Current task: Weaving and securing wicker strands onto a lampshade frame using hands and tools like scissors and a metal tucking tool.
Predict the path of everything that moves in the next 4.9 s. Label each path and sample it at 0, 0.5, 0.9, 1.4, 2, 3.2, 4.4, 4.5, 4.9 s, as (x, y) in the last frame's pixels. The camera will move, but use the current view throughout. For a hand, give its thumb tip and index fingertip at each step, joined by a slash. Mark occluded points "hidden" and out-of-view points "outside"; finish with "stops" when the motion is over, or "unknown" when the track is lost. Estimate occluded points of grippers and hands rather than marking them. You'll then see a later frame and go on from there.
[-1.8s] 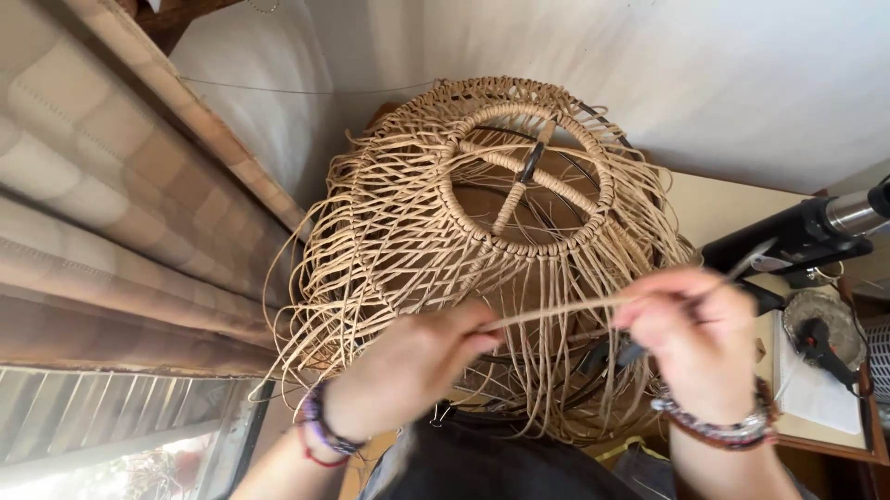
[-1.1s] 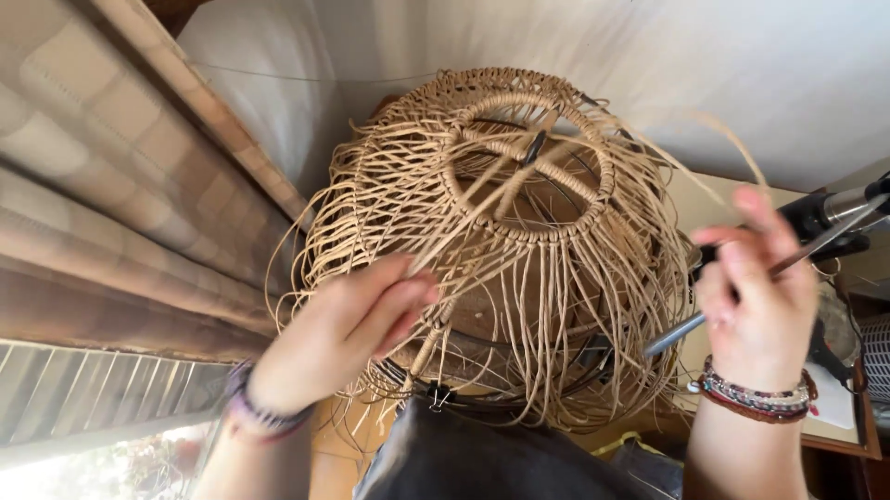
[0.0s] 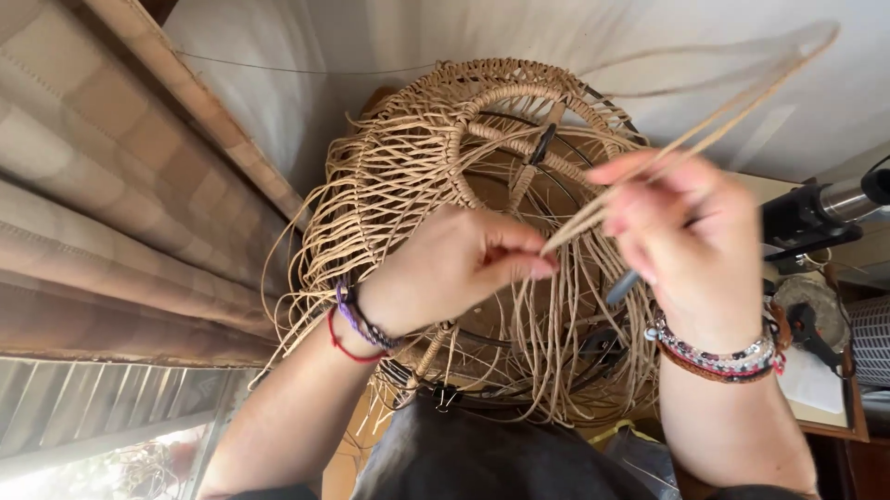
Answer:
metal knife-like tucking tool: (667, 242) (699, 184) (710, 184) (716, 187) (756, 228) (731, 212) (586, 180) (587, 183) (573, 176)
pair of tan wicker strands: (626, 187) (649, 153) (649, 152) (654, 161) (636, 193) (631, 196) (600, 157) (601, 161) (584, 153)
left hand: (552, 270)/(550, 275) (586, 177)/(603, 167) (580, 161)/(601, 145) (565, 163)/(591, 150) (541, 218)/(561, 188) (534, 241)/(553, 217) (529, 326)/(523, 282) (528, 322)/(526, 279) (502, 303)/(525, 286)
right hand: (618, 188)/(594, 178) (623, 149)/(596, 163) (635, 147)/(611, 146) (632, 158)/(605, 157) (681, 187)/(654, 190) (660, 187)/(633, 187) (547, 202)/(540, 227) (549, 207)/(547, 239) (531, 205)/(519, 213)

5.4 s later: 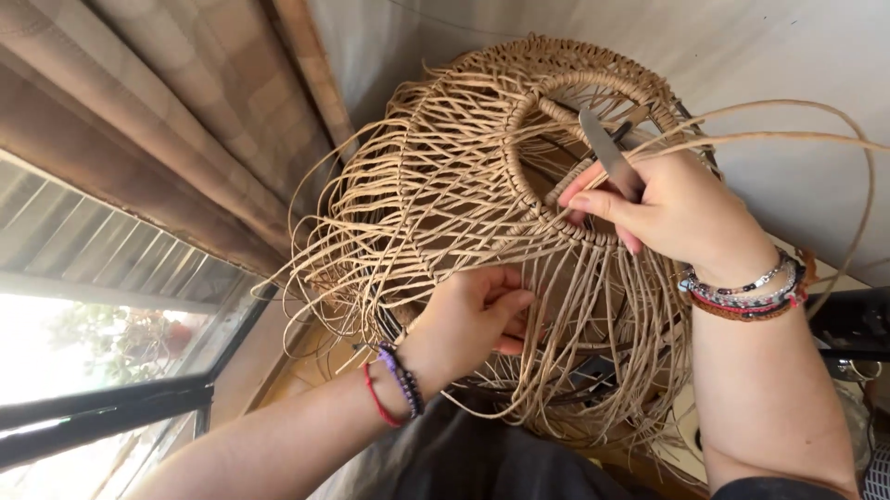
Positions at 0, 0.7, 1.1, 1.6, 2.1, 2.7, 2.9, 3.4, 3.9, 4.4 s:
metal knife-like tucking tool: (624, 178) (675, 244) (515, 383) (453, 427) (487, 375) (519, 420) (509, 371) (501, 378) (517, 376) (682, 273)
pair of tan wicker strands: (640, 153) (621, 209) (649, 203) (649, 203) hidden hidden hidden hidden hidden hidden
pair of tan wicker strands: (528, 306) (456, 345) (418, 357) (437, 385) (453, 374) (445, 331) (432, 343) (401, 366) (434, 367) (459, 306)
left hand: (531, 300)/(533, 303) (459, 364)/(459, 371) (398, 369)/(392, 388) (463, 314)/(501, 313) (412, 387)/(406, 413) (457, 323)/(447, 347) (391, 387)/(383, 401) (357, 393)/(363, 406) (502, 326)/(451, 326) (462, 318)/(431, 344)
right hand: (577, 194)/(562, 206) (614, 256)/(613, 237) (495, 374)/(463, 308) (428, 400)/(420, 395) (487, 341)/(475, 332) (472, 384)/(457, 339) (473, 342)/(457, 304) (448, 348)/(446, 341) (460, 369)/(452, 370) (626, 248)/(661, 307)

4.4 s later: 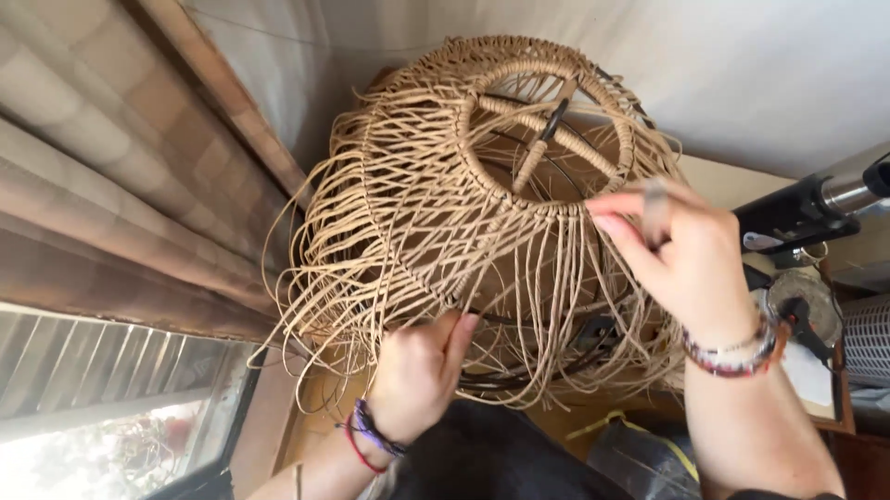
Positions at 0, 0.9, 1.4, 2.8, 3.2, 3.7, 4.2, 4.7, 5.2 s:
metal knife-like tucking tool: (655, 222) (578, 146) (580, 175) (571, 182) (578, 179) (578, 186) (579, 184) (633, 149) (694, 145)
pair of tan wicker strands: (464, 312) (471, 313) (460, 343) (456, 329) (495, 336) (491, 313) (519, 314) (497, 316) hidden
left hand: (471, 322)/(450, 356) (475, 325)/(461, 359) (465, 360)/(449, 379) (478, 347)/(471, 354) (494, 361)/(480, 373) (485, 332)/(500, 334) (482, 360)/(502, 343) (505, 350)/(485, 350) (499, 316)/(493, 301)
right hand: (600, 214)/(646, 257) (548, 169)/(532, 172) (542, 202)/(530, 179) (543, 194)/(527, 180) (544, 205)/(546, 200) (559, 186)/(534, 183) (556, 177)/(533, 183) (613, 193)/(612, 133) (596, 182)/(587, 181)

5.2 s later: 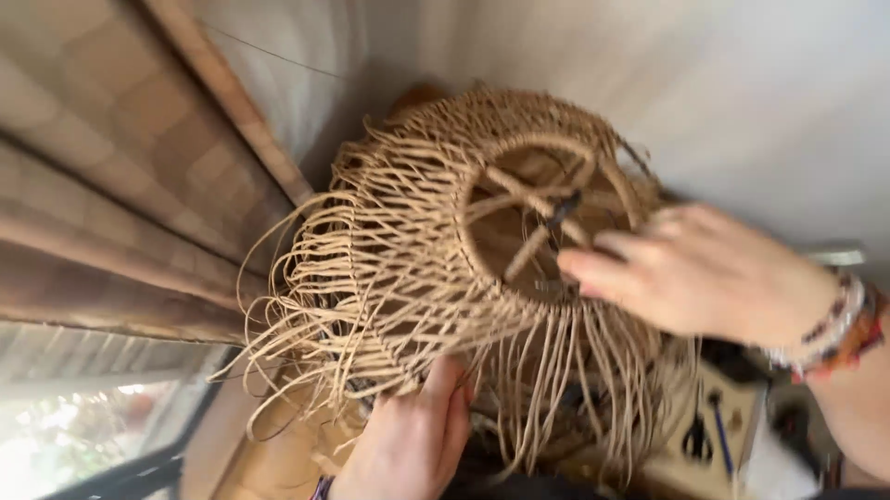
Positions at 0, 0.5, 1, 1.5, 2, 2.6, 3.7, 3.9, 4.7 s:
metal knife-like tucking tool: (709, 260) (715, 213) (686, 221) (674, 213) (653, 178) (628, 152) (629, 150) (618, 152) (663, 207)
left hand: (465, 395)/(462, 376) (488, 365)/(468, 351) (503, 401)/(480, 391) (495, 404)/(475, 388) (497, 393)/(501, 364) (480, 381)/(466, 384) (510, 396)/(498, 389) (508, 390)/(487, 382) (508, 397)/(489, 379)
right hand: (596, 271)/(588, 268) (597, 238)/(555, 251) (558, 257)/(553, 259) (553, 261)/(550, 265) (525, 257)/(549, 266) (527, 353)/(562, 262) (532, 346)/(552, 271) (529, 349)/(551, 271) (542, 328)/(510, 270)

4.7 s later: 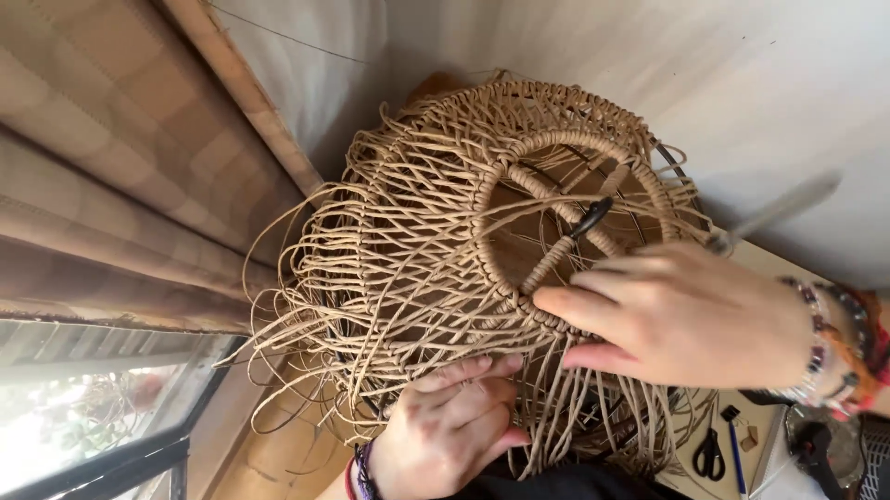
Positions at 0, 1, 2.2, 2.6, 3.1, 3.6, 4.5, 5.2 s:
metal knife-like tucking tool: (718, 243) outside outside outside outside outside outside outside
left hand: (533, 443)/(512, 417) (396, 479)/(388, 476) (400, 445)/(393, 445) (390, 453)/(378, 440) outside/(443, 490) outside (510, 488)/(533, 403) (391, 457)/(414, 449)
right hand: (571, 365)/(539, 299) (582, 432)/(518, 384) (470, 483)/(470, 497) outside/(508, 494) outside outside outside outside

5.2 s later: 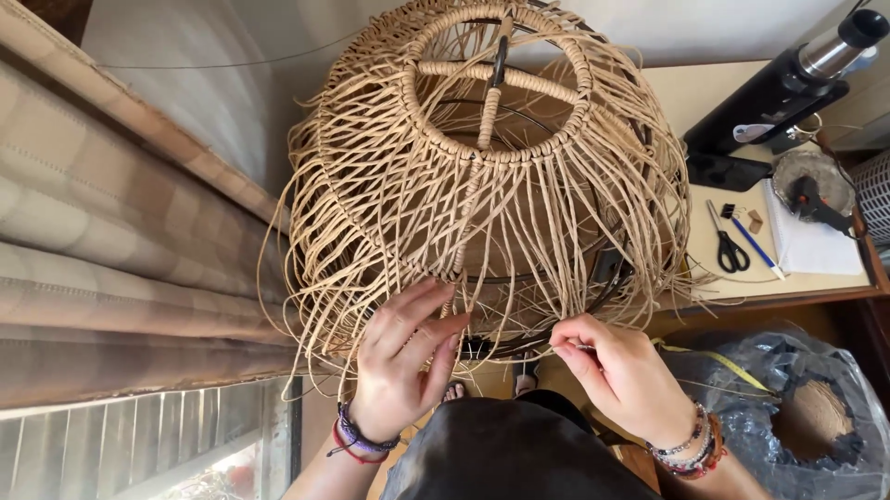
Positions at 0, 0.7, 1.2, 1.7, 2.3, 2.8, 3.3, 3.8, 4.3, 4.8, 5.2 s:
metal knife-like tucking tool: (584, 347) (579, 355) (762, 326) outside (780, 226) (711, 231) (796, 210) hidden hidden hidden hidden
left hand: (452, 332)/(467, 318) (459, 335)/(474, 321) (677, 396)/(695, 357) (801, 287)/(811, 287) (778, 235)/(796, 207) (820, 228)/(835, 212) (649, 296)/(657, 282) (491, 280)/(477, 283) (475, 277)/(466, 282) (488, 268)/(477, 274) (484, 268)/(474, 274)
right hand: (562, 346)/(558, 346) (557, 353)/(552, 353) (695, 418)/(663, 400) outside (755, 262)/(742, 245) (712, 286)/(693, 267) (693, 238)/(683, 237) (516, 171)/(507, 152) (502, 169)/(494, 165) stops

